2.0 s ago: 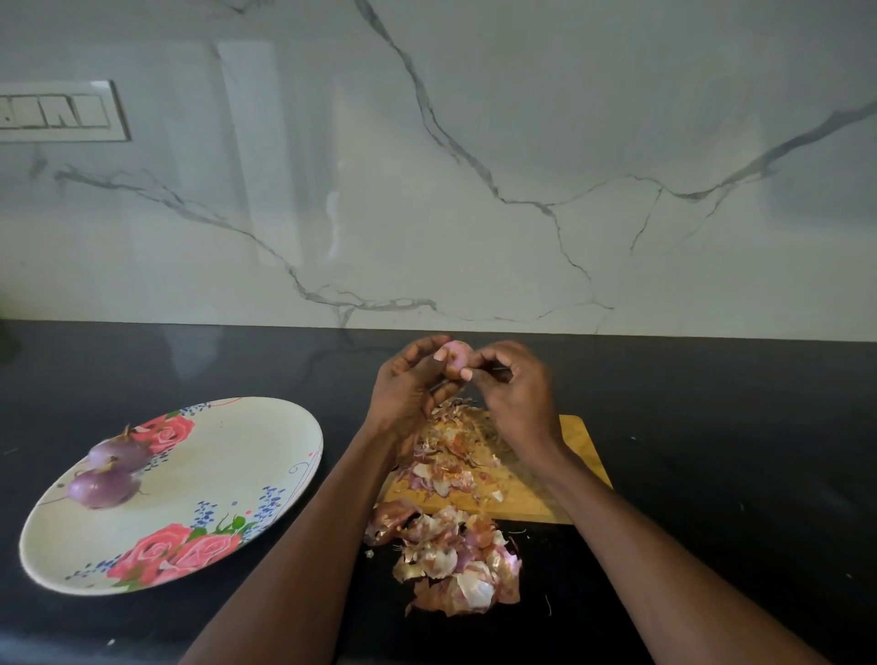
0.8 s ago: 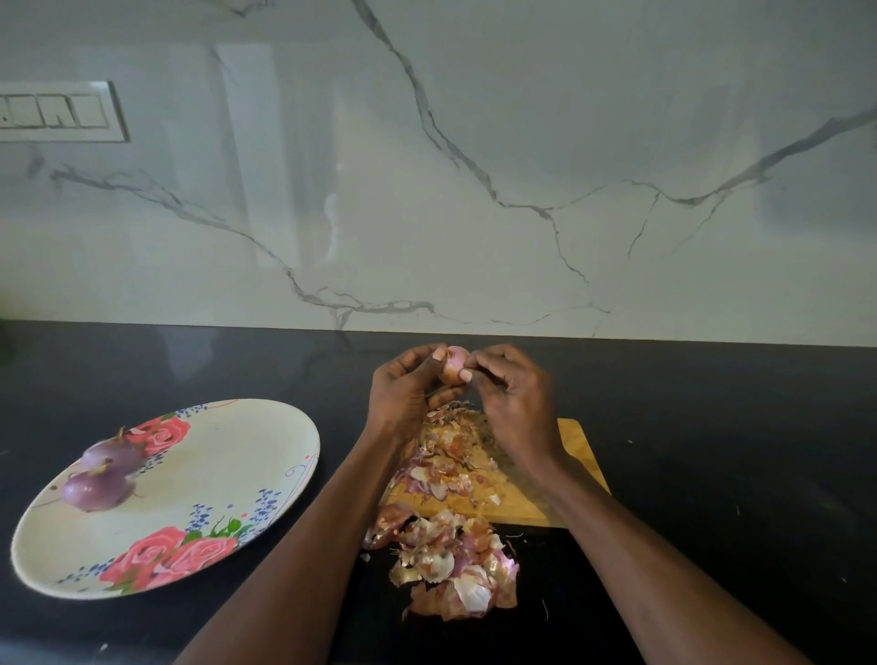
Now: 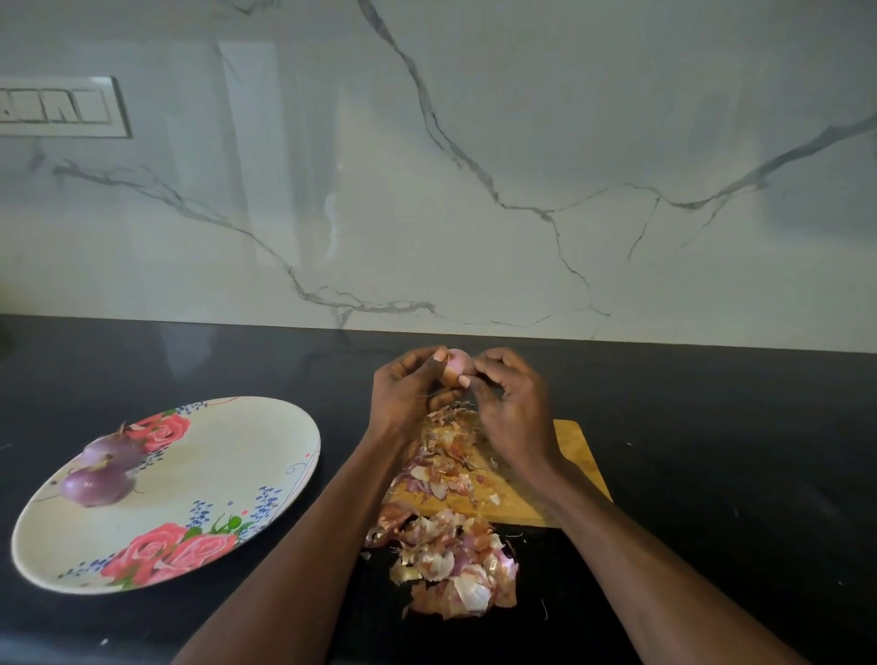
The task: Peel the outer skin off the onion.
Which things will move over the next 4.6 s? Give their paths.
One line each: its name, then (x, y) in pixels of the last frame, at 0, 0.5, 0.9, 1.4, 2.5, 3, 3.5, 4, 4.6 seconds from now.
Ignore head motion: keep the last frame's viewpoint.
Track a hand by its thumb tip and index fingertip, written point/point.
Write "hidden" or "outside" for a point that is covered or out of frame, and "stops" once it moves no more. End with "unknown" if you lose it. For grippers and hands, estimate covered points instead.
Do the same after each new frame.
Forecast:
small red onion: (456, 366) (452, 366) (449, 363) (453, 361) (453, 366) (451, 372) (449, 369) (438, 368) (441, 376)
left hand: (442, 357)/(453, 356) (443, 354)/(450, 359) (441, 357)/(441, 359) (443, 360)/(455, 353) (442, 358)/(453, 359) (444, 363)/(451, 367) (436, 353)/(452, 364) (424, 354)/(443, 366) (438, 360)/(444, 364)
right hand: (463, 378)/(460, 362) (467, 370)/(464, 355) (460, 368)/(462, 356) (464, 367)/(467, 354) (460, 373)/(466, 363) (467, 372)/(461, 363) (469, 367)/(467, 371) (479, 359)/(472, 361) (452, 387)/(449, 367)

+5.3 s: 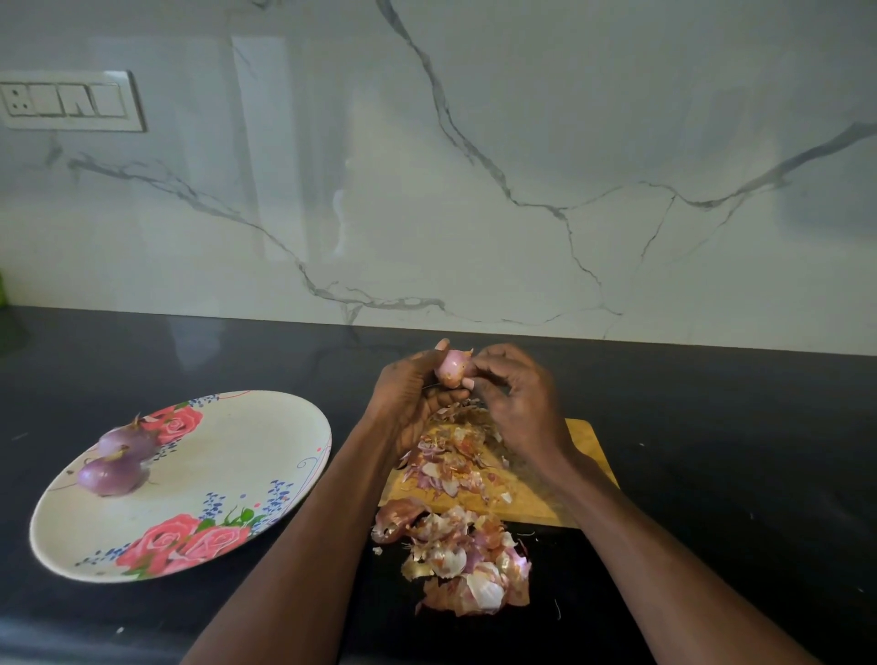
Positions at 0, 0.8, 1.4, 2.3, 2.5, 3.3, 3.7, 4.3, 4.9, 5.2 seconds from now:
right hand: (468, 380)/(464, 363) (470, 378)/(468, 350) (474, 381)/(466, 362) (478, 368)/(473, 363) (473, 373)/(468, 371) (489, 359)/(482, 359) (475, 368)/(477, 339) (474, 377)/(472, 361) (476, 379)/(473, 377) (486, 369)/(485, 369)

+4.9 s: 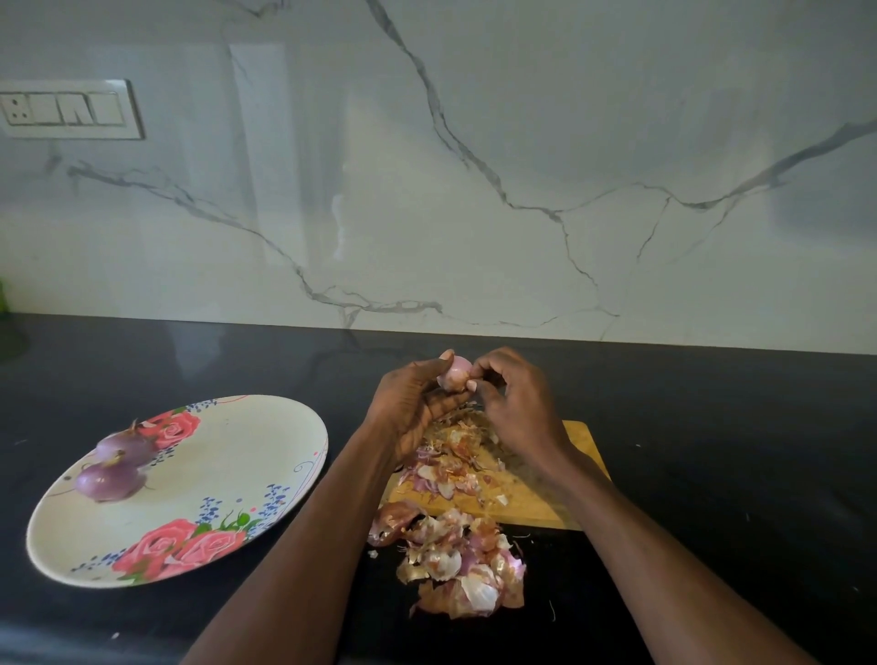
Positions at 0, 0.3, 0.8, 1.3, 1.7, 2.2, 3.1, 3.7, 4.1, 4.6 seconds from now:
right hand: (471, 381)/(468, 380) (481, 371)/(480, 371) (475, 372)/(476, 372) (474, 366)/(472, 357) (473, 370)/(472, 362) (485, 372)/(476, 374) (470, 377)/(464, 365) (479, 366)/(477, 365) (475, 373)/(470, 370) (466, 380)/(473, 354)

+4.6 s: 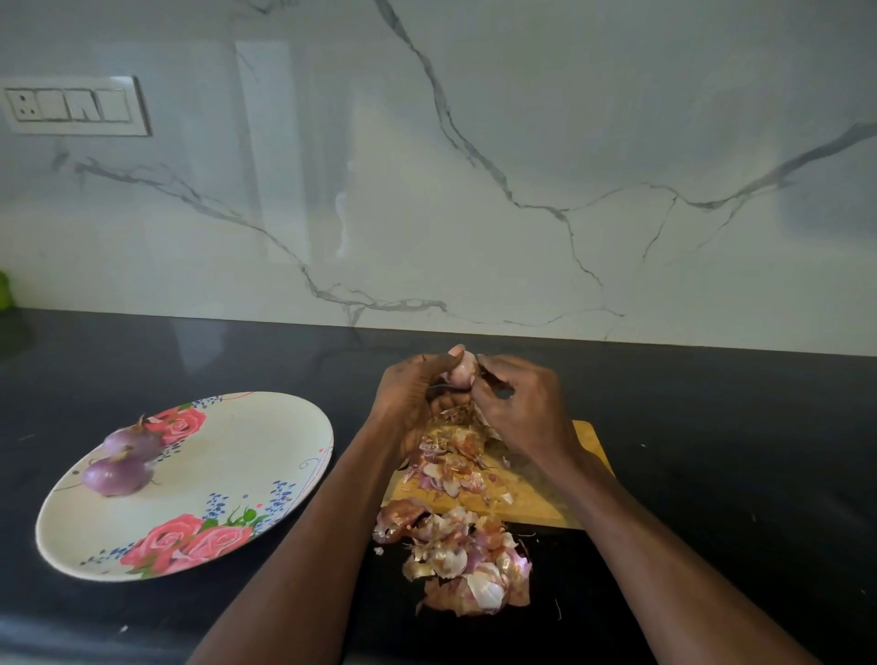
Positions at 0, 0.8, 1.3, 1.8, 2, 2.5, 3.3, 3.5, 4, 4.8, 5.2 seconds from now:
left hand: (462, 355)/(462, 365) (459, 354)/(464, 363) (465, 361)/(470, 372) (470, 363)/(476, 373) (464, 362)/(472, 370) (458, 360)/(466, 364) (455, 359)/(465, 362) (446, 361)/(462, 361) (451, 361)/(468, 364) (439, 354)/(465, 369) (451, 356)/(473, 371)
right hand: (471, 379)/(478, 353) (473, 374)/(474, 352) (482, 375)/(482, 381) (486, 375)/(493, 384) (493, 368)/(491, 379) (478, 373)/(475, 356) (509, 378)/(491, 354) (483, 372)/(474, 355) (495, 372)/(488, 376) (474, 364)/(481, 337) (490, 363)/(481, 363)

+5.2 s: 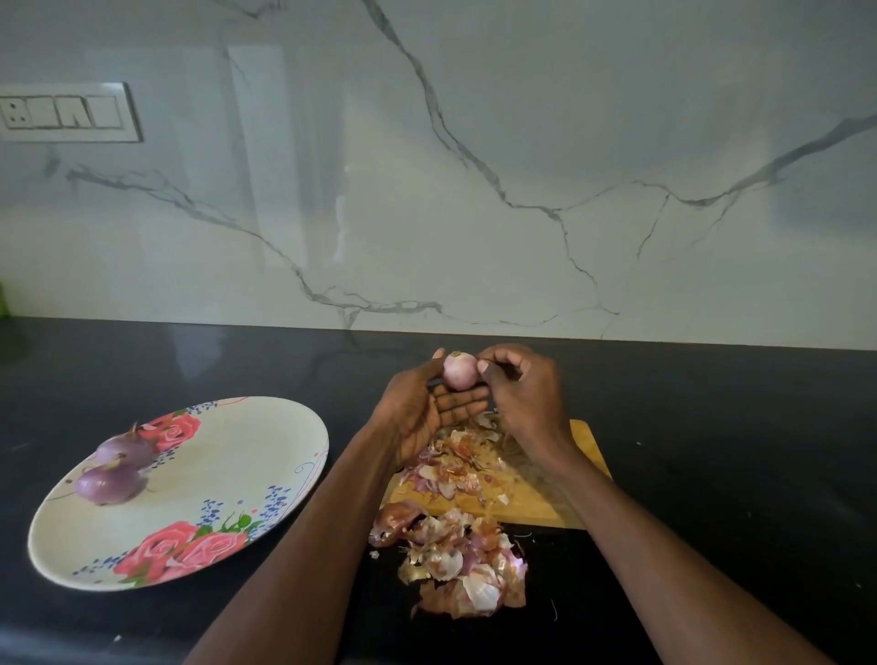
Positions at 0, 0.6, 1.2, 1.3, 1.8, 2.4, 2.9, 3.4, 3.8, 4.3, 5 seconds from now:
small red onion: (460, 370) (457, 363) (478, 353) (478, 353) (471, 357) (468, 366) (466, 367) (468, 363) (470, 355) (481, 356) (480, 355)
left hand: (446, 357)/(468, 372) (438, 354)/(468, 379) (467, 365)/(470, 343) (467, 366)/(470, 342) (459, 358)/(463, 350) (457, 362)/(463, 366) (454, 364)/(459, 368) (451, 364)/(458, 364) (449, 363)/(460, 356) (459, 363)/(463, 367) (438, 356)/(446, 363)
right hand: (485, 363)/(477, 363) (469, 371)/(464, 358) (485, 355)/(481, 338) (486, 353)/(480, 338) (469, 371)/(472, 340) (459, 382)/(470, 345) (457, 384)/(465, 345) (462, 380)/(469, 342) (469, 373)/(474, 335) (472, 372)/(483, 335) (482, 370)/(485, 340)

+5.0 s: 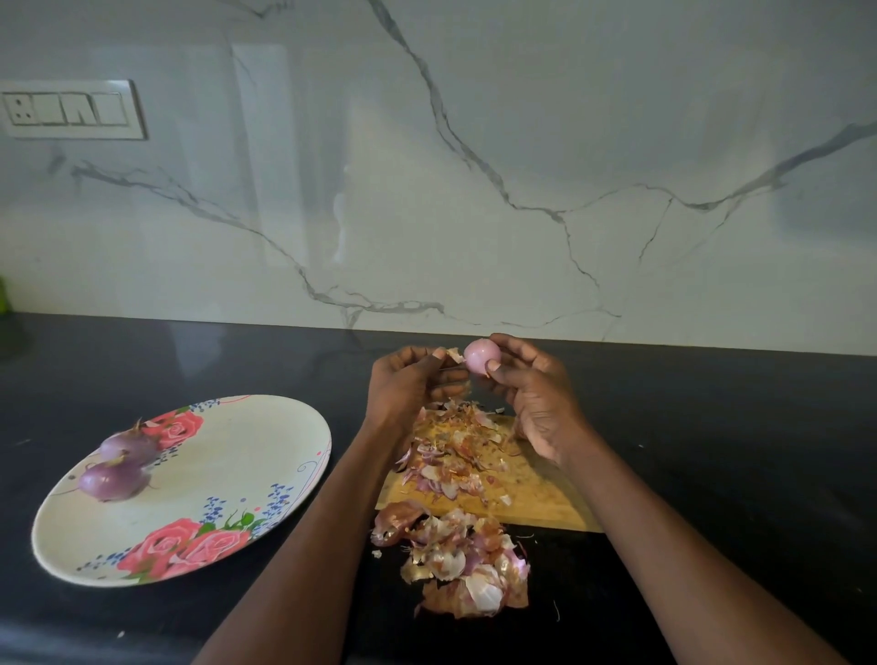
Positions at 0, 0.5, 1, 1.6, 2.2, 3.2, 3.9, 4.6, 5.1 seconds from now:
left hand: (441, 357)/(449, 364) (435, 370)/(442, 366) (462, 360)/(464, 357) (460, 364)/(465, 365) (460, 370)/(465, 366) (461, 366)/(464, 365) (454, 367)/(460, 367) (462, 363)/(469, 362) (434, 372)/(441, 349)
right hand: (485, 371)/(488, 341) (494, 364)/(486, 345) (484, 361)/(480, 354) (482, 360)/(477, 351) (482, 360)/(479, 350) (483, 358)/(480, 350) (498, 354)/(487, 353) (506, 356)/(496, 355) (502, 357)/(490, 358)

